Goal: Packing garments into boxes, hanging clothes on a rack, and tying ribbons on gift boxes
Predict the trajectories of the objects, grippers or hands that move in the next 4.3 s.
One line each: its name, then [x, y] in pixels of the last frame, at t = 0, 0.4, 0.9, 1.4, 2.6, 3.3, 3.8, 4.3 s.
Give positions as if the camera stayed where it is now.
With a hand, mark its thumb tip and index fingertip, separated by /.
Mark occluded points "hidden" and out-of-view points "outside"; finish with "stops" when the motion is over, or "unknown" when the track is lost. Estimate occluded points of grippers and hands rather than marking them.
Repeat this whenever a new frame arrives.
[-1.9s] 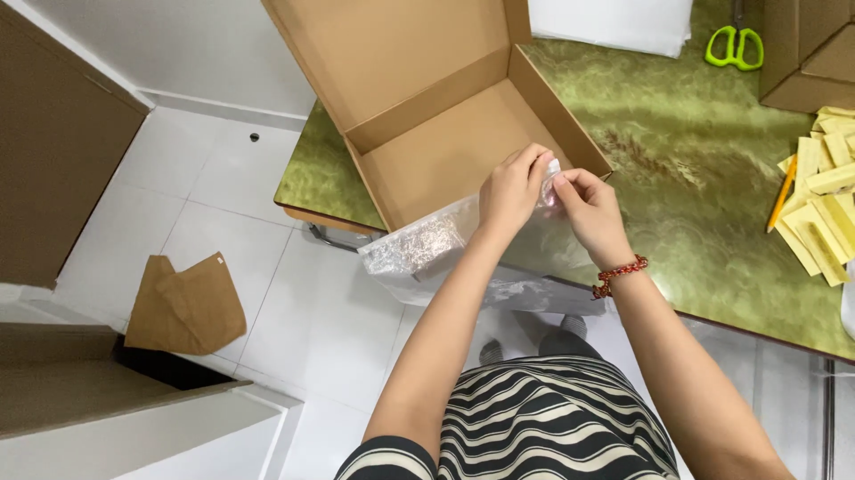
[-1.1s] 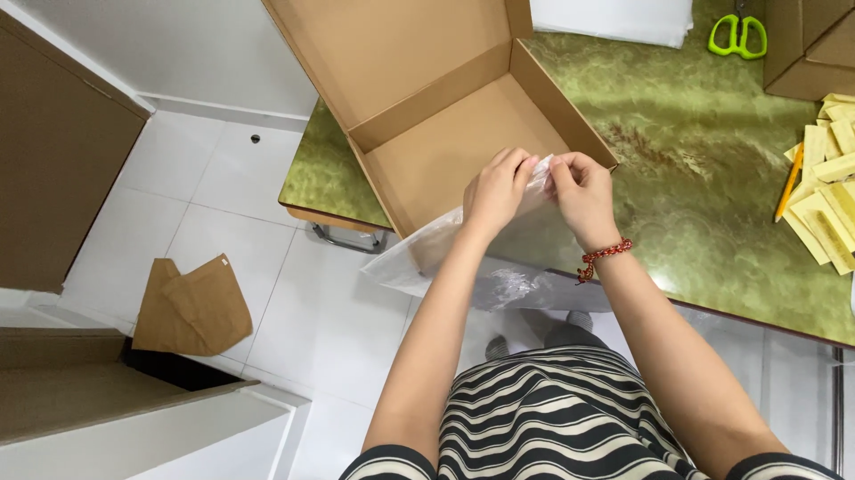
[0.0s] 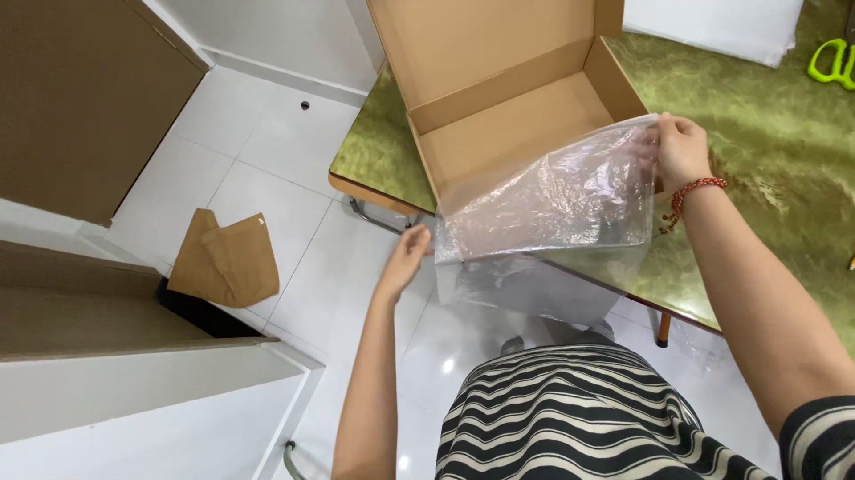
clear plastic bag: [548, 220] [541, 251] [560, 256] [600, 162] [563, 243] [787, 66] outside outside
left hand: [427, 233]/[425, 226] [447, 267]/[450, 271] [439, 240]/[445, 241] [426, 159]/[418, 114] [462, 231]/[445, 256] [665, 66]/[644, 48] outside [689, 91]/[681, 93]
right hand: [661, 112]/[648, 124] [670, 238]/[647, 244] [685, 263]/[678, 255] [796, 139]/[820, 108] [640, 276]/[649, 252] outside outside/[840, 15] [774, 41]/[771, 54]

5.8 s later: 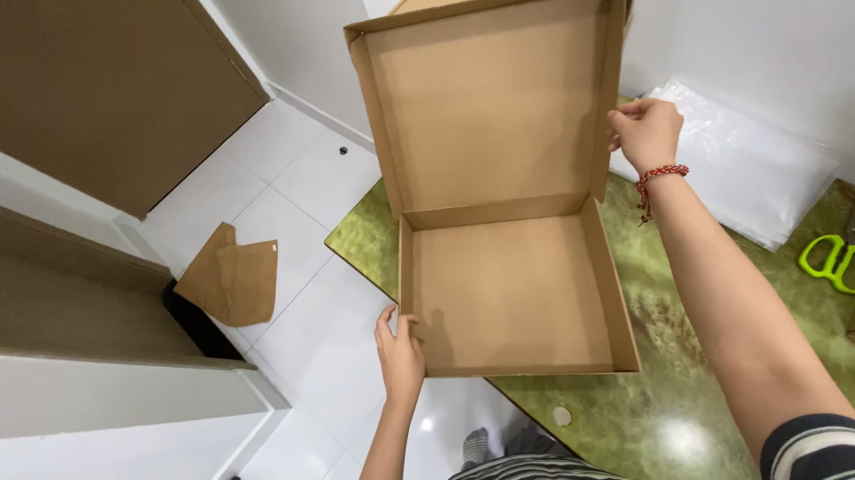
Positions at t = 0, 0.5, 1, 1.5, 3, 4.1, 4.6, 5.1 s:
plain cardboard mailer box: [497, 213] [503, 217] [533, 266] [526, 279] [536, 285] [557, 283] [557, 282] [556, 295]
left hand: [402, 347]/[415, 324] [404, 333]/[409, 307] [399, 291]/[408, 278] [396, 321]/[410, 318] [364, 300]/[386, 280] [343, 279]/[365, 261] [346, 280]/[368, 263] [353, 268]/[349, 228]
right hand: [616, 119]/[610, 120] [634, 173]/[625, 177] [677, 281]/[661, 271] [672, 370]/[662, 350] [689, 384]/[682, 350] [748, 396]/[762, 348] [759, 399]/[769, 347] [788, 387]/[777, 338]

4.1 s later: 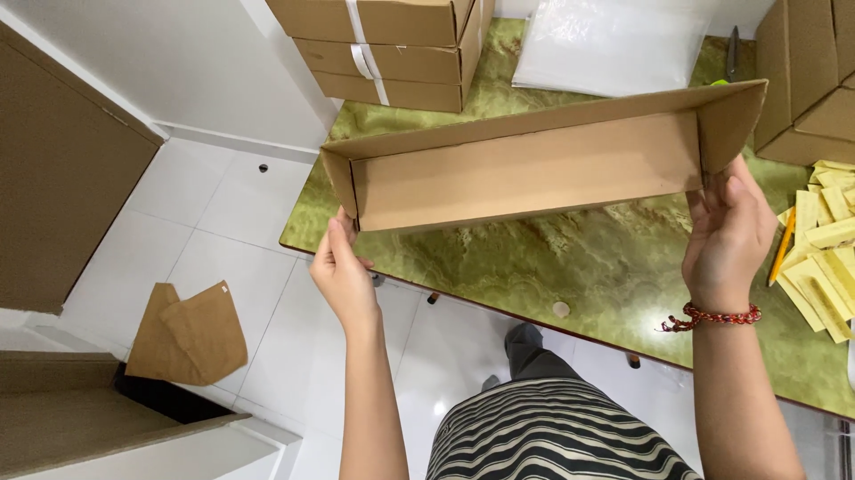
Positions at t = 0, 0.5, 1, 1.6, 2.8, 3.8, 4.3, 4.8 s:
plain cardboard mailer box: [534, 167] [535, 163] [540, 166] [539, 177] [696, 56] outside outside outside
left hand: [332, 227]/[347, 208] [336, 224]/[351, 208] [342, 199]/[324, 158] [366, 223]/[368, 215] [477, 176]/[486, 168] outside outside outside
right hand: [728, 184]/[725, 143] [740, 177]/[732, 134] [764, 143]/[739, 114] [703, 178]/[707, 172] outside unknown

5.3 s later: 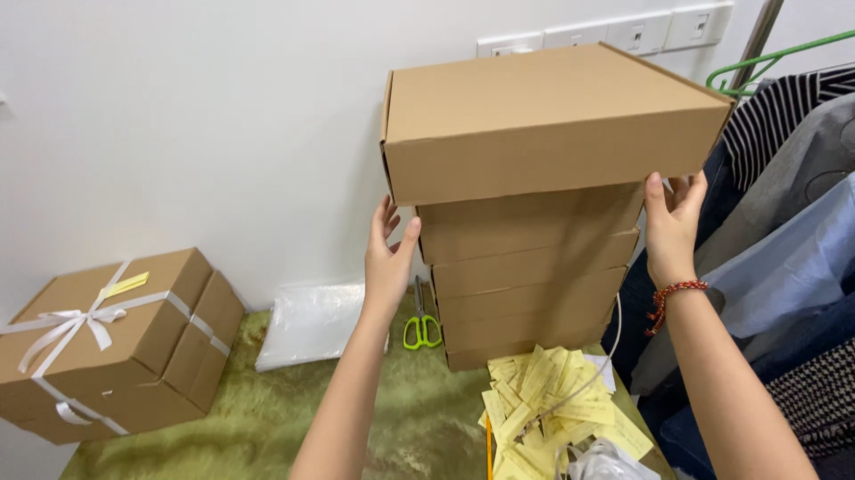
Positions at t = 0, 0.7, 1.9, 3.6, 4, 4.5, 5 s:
plain cardboard mailer box: [545, 127] [559, 128] [451, 139] hidden hidden hidden hidden
white charger with cable: [518, 51] [518, 51] [518, 51] [592, 337] [492, 358] [481, 380] [452, 394]
left hand: [415, 221]/[385, 197] [360, 285]/[348, 258] [386, 161]/[448, 136] [518, 211]/[525, 187] [438, 340]/[437, 316] [355, 451]/[344, 426] outside
right hand: [657, 177]/[679, 156] [592, 245]/[614, 232] [558, 64]/[565, 53] [642, 346]/[638, 345] [519, 364]/[521, 364] [509, 384]/[509, 373] [331, 410]/[332, 407]

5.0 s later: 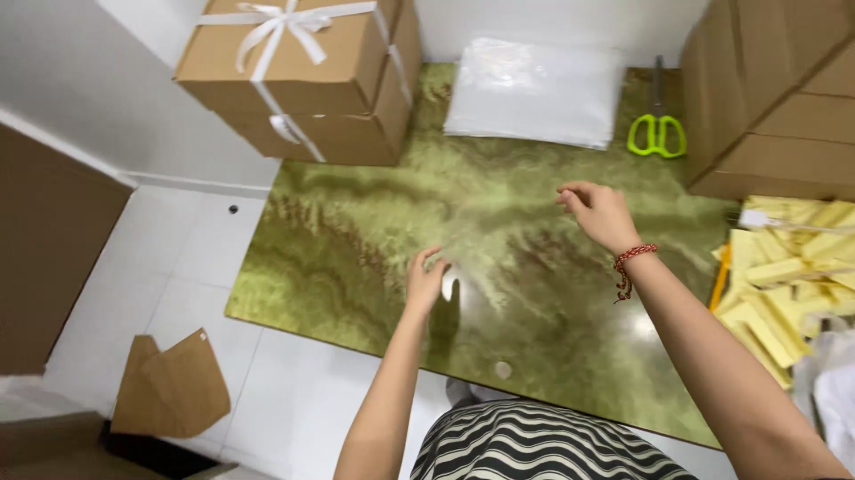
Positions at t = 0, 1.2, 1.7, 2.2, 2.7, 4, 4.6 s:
gift box with white ribbon: [287, 40] [291, 50] [310, 53] [386, 171] [411, 254] [416, 265] [374, 267]
folded yellow note: outside outside outside outside outside [451, 217] [440, 229]
left hand: [443, 258]/[438, 246] [302, 223]/[309, 212] [300, 220]/[306, 210] [249, 223]/[266, 210] [310, 291]/[319, 276] [310, 288]/[303, 275] [419, 247]/[402, 211]
right hand: [565, 193]/[558, 190] [346, 68]/[376, 112] [377, 83]/[413, 109] [525, 200]/[516, 192] [546, 266]/[530, 261] [455, 205]/[463, 205] [442, 212]/[441, 218]

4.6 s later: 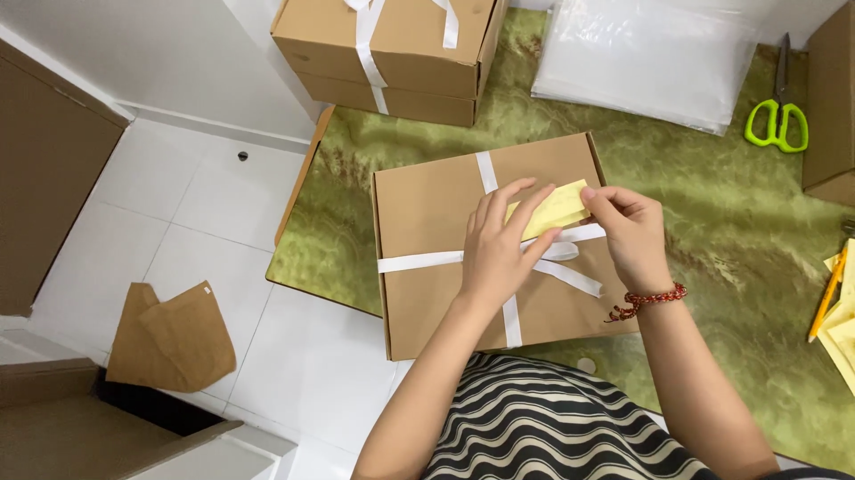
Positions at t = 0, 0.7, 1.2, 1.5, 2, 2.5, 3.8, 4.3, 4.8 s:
folded yellow note: [552, 209] [525, 216] [530, 225] [532, 228] [528, 223] [527, 235] [530, 244] stops
left hand: [556, 231]/[549, 187] [503, 214]/[507, 203] [509, 242]/[524, 202] [492, 237]/[509, 234] [491, 241]/[499, 213] [495, 240]/[509, 217] [512, 248]/[507, 208] [491, 237]/[510, 214] [505, 237]/[508, 217]
right hand: [581, 191]/[576, 198] [542, 223]/[538, 195] [556, 223]/[553, 193] [557, 212]/[559, 208] [575, 201]/[560, 182] [532, 225]/[526, 213] [547, 239]/[532, 224] [555, 243]/[535, 240] [546, 260]/[533, 223]

